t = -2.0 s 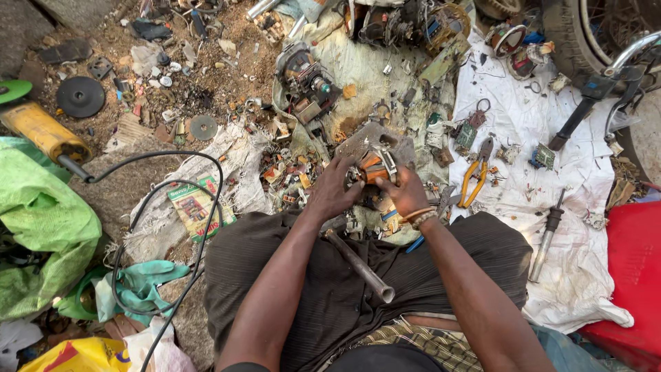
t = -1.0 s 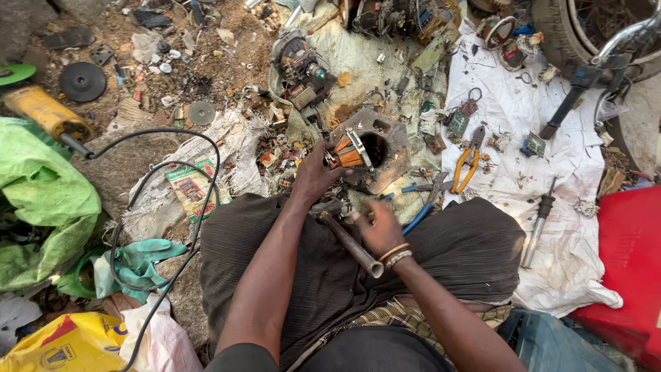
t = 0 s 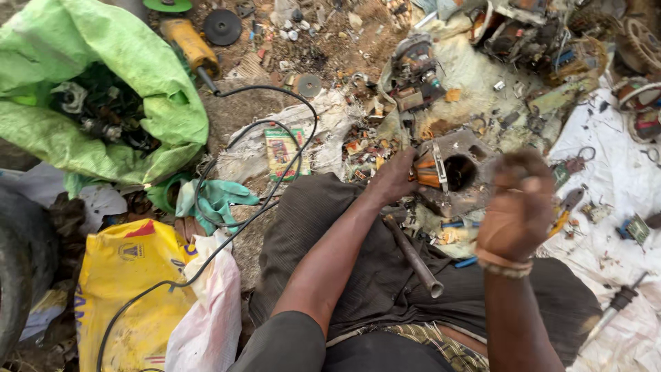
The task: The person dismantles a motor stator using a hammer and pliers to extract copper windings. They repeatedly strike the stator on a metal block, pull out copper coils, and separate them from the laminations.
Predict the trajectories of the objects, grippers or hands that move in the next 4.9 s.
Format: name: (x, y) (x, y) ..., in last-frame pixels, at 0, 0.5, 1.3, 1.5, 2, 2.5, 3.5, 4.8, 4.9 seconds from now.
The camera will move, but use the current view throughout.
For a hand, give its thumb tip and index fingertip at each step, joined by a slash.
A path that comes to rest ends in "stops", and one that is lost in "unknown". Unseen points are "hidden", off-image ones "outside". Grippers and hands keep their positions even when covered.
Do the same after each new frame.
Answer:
metal-handled hammer: (409, 249) (406, 250) (451, 265) (491, 277) (489, 242) (504, 250) (427, 270) stops
stator with white plastic frame: (431, 168) (432, 176) (451, 181) (451, 181) (441, 190) (450, 195) (427, 138) (458, 175) (464, 182)
left hand: (423, 189)/(416, 153) (411, 183)/(420, 160) (426, 197)/(435, 169) (438, 202)/(436, 171) (423, 201)/(427, 179) (422, 205)/(432, 181) (425, 163)/(405, 135) (444, 197)/(446, 168) (451, 205)/(449, 161)
right hand: (522, 184)/(530, 156) (417, 277)/(419, 257) (444, 281)/(448, 258) (473, 300)/(496, 270) (480, 255)/(480, 250) (487, 262)/(489, 246) (407, 229)/(408, 228) (461, 199)/(480, 181) (466, 200)/(479, 185)

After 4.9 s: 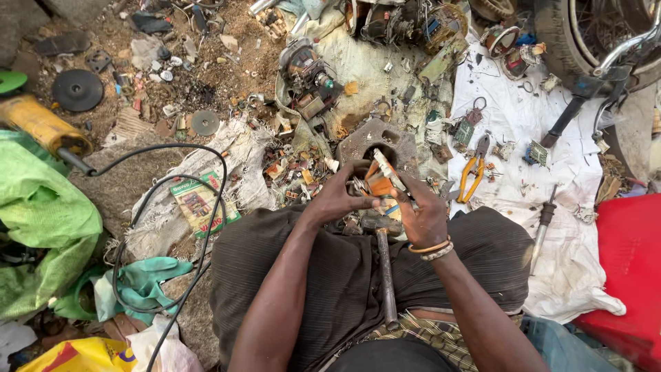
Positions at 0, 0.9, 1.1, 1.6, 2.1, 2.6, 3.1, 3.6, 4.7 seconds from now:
stator with white plastic frame: (384, 179) (379, 187) (392, 195) (399, 195) (382, 188) (428, 204) (433, 192) (447, 202) (302, 176)
second core piece with copper winding: hidden hidden (347, 171) (327, 168) stops
left hand: (380, 206)/(366, 162) (361, 174)/(359, 167) (334, 156)/(335, 152) (372, 190)/(375, 189) (365, 175)/(361, 166) (280, 132)/(281, 128) (291, 154)/(306, 153) (315, 180)/(322, 178) (277, 181)/(286, 166)
right hand: (392, 196)/(398, 178) (392, 184)/(396, 175) (410, 187)/(410, 178) (422, 180)/(417, 174) (397, 184)/(406, 184) (447, 201)/(456, 200) (462, 207)/(467, 190) (463, 201)/(490, 184) (513, 223)/(502, 197)

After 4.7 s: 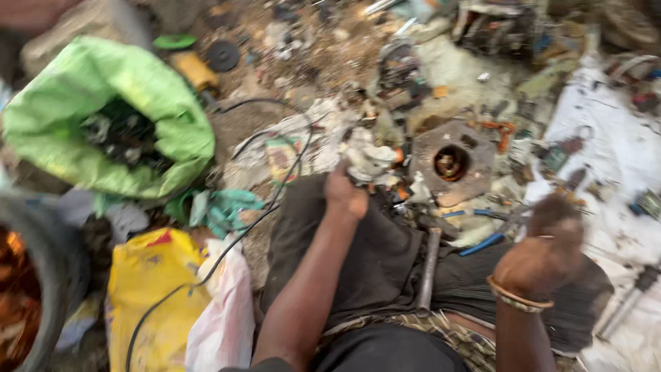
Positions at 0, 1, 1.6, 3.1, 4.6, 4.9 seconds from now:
stator with white plastic frame: (369, 157) (301, 149) (435, 194) (405, 191) hidden hidden
left hand: (346, 156)/(356, 146) (294, 153)/(284, 150) (403, 183)/(406, 183) (390, 183)/(393, 175) (370, 144)/(369, 143) (370, 145)/(369, 145)
right hand: (567, 219)/(561, 194) (427, 227)/(427, 225) (451, 208)/(465, 193) (418, 184)/(438, 142) (481, 189)/(482, 186) (436, 183)/(448, 175)

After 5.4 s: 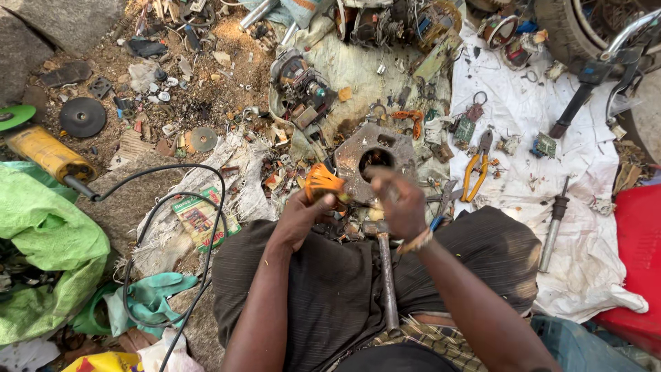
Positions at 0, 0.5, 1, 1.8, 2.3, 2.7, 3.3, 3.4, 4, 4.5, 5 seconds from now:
bundle of copper coils: (324, 183) (314, 177) (305, 200) hidden hidden hidden hidden hidden hidden hidden hidden
curved core piece with copper winding: (335, 216) (335, 216) (335, 216) (335, 216) (335, 216) (335, 216) (332, 203) (335, 205) (379, 203) (340, 176) (336, 172)
left hand: (329, 197)/(332, 189) (322, 188)/(327, 188) (316, 203)/(313, 191) outside outside/(351, 367) outside (322, 196)/(321, 194) (324, 189)/(324, 190) (375, 199)/(373, 192) (332, 167)/(331, 161) (322, 166)/(322, 163)
right hand: (377, 184)/(372, 180) (415, 132)/(421, 126) (337, 256)/(326, 253) (386, 272)/(382, 263) (375, 326)/(364, 314) (393, 317)/(389, 303) (390, 314)/(393, 297) (389, 310)/(392, 294) (377, 215)/(377, 203) (363, 227)/(353, 211) (369, 230)/(369, 213)

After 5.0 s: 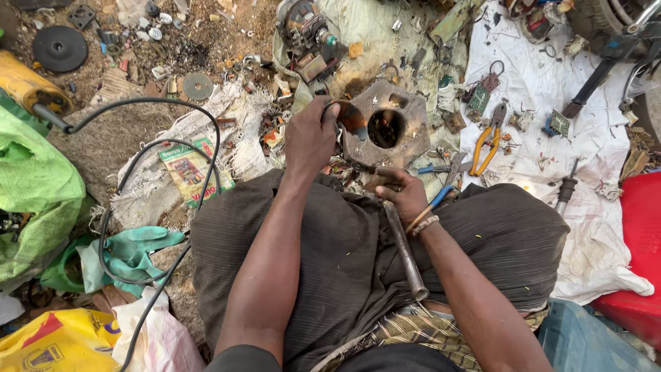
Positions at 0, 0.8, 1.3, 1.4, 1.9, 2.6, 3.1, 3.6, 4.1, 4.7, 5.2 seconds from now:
metal-handled hammer: (401, 240) (401, 240) (401, 240) (401, 240) (401, 240) (397, 225) (390, 170) (389, 173) (394, 166) (414, 206) (397, 219)
curved core piece with copper winding: (349, 118) (355, 135) (358, 145) (371, 149) (375, 140) (361, 138) (360, 137) (360, 139) (361, 141) (360, 146) (362, 155)
left hand: (334, 110)/(333, 108) (336, 152)/(335, 148) (349, 127)/(349, 123) (361, 135)/(368, 129) (376, 161)/(371, 128) (349, 154)/(354, 129) (354, 158)/(351, 134) (348, 160)/(348, 132) (342, 157)/(351, 135) (361, 158)/(353, 133) (356, 155)/(358, 137)
right hand: (378, 189)/(379, 170) (525, 138)/(508, 117) (373, 160)/(381, 139) (399, 157)/(371, 153) (400, 183)/(406, 168) (391, 202)/(384, 206) (382, 183)/(397, 152) (387, 187)/(398, 156) (394, 177)/(404, 142) (420, 196)/(408, 196) (376, 155)/(371, 138)

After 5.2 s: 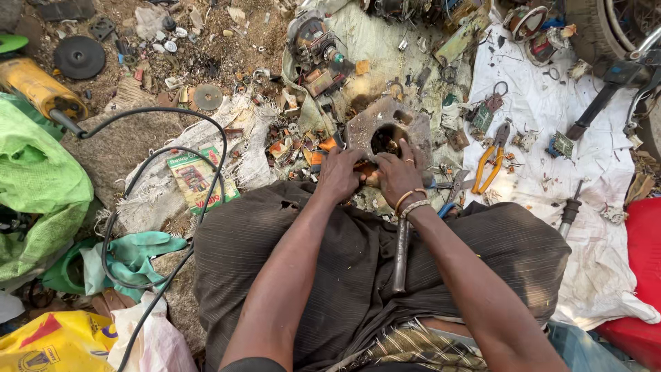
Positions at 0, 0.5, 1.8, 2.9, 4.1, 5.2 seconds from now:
curved core piece with copper winding: (368, 173) (372, 165) (390, 197) (376, 193) (375, 178) (367, 177)
left hand: (362, 172)/(365, 155) (373, 168)/(374, 159) (384, 196)/(376, 196) (387, 199)/(376, 182) (377, 179)/(374, 176) (378, 173)/(376, 170)
right hand: (381, 173)/(377, 157) (381, 174)/(386, 171) (415, 196)/(412, 192) (402, 195)/(401, 190) (381, 190)/(392, 174) (387, 188)/(390, 181)

